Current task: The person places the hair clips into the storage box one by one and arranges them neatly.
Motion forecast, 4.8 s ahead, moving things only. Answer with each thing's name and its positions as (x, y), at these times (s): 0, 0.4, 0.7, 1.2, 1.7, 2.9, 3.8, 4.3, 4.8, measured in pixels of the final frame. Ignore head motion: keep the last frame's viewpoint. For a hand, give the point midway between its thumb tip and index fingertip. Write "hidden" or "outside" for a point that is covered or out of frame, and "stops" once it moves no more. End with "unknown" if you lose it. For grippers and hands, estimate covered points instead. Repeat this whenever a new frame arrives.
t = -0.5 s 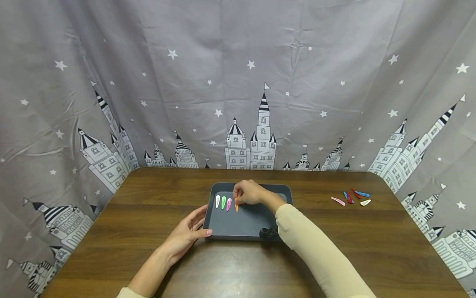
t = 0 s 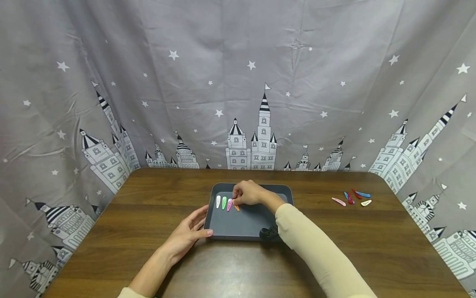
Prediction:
right hand: (225, 201) (225, 203) (227, 203) (229, 202) (235, 197) (291, 184) (350, 193) (353, 203) (354, 205)

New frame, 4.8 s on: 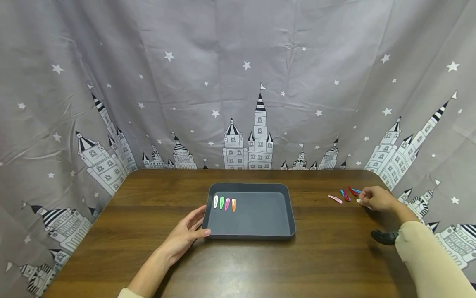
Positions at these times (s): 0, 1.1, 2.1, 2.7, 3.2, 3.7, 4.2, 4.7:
cream white hair clip: (360, 201) (326, 193) (282, 192) (259, 198) (247, 200) (241, 205) stops
right hand: (351, 202) (314, 191) (271, 189) (249, 194) (238, 196) (232, 201) (231, 202) (234, 198)

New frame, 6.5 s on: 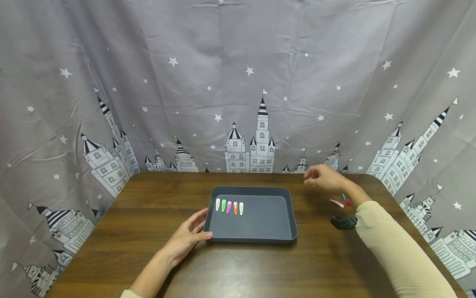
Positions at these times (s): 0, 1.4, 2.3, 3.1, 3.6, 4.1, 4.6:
blue hair clip: hidden (361, 195) (360, 197) (340, 188) (317, 188) (297, 189) (274, 196)
right hand: (296, 182) (355, 195) (356, 197) (332, 187) (308, 186) (289, 188) (265, 194)

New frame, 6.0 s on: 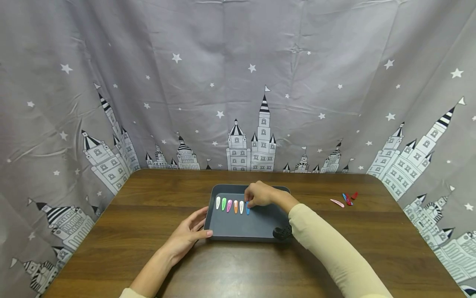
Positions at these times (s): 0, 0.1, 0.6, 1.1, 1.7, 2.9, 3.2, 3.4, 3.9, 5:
light pink hair clip: (338, 203) (338, 203) (338, 203) (338, 203) hidden (337, 201) (337, 200) (338, 200) (339, 194) (307, 191)
right hand: (238, 205) (238, 205) (244, 199) (259, 194) (278, 188) (327, 202) (329, 202) (331, 201) (332, 194) (297, 188)

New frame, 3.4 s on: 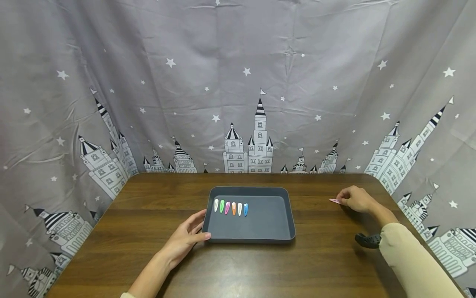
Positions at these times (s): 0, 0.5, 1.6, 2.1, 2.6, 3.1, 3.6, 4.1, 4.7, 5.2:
light pink hair clip: (335, 200) (336, 195) (304, 192) (286, 193) (266, 198) (253, 209) stops
right hand: (329, 201) (330, 195) (294, 189) (275, 189) (256, 195) (245, 205) (242, 207) (243, 204) (259, 195) (275, 190)

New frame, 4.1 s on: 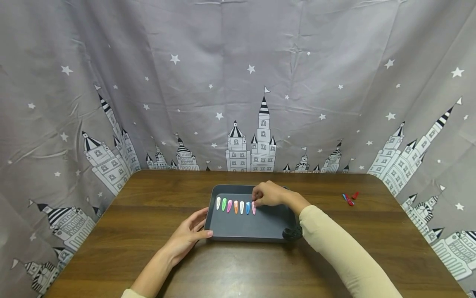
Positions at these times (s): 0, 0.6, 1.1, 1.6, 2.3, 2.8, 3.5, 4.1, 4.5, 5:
red hair clip: hidden hidden hidden hidden (349, 200) (347, 199) (348, 193) (335, 189) (322, 190) (302, 192)
right hand: (246, 203) (261, 194) (277, 189) (299, 185) (334, 193) (340, 201) (342, 195) (326, 189) (312, 189) (293, 190)

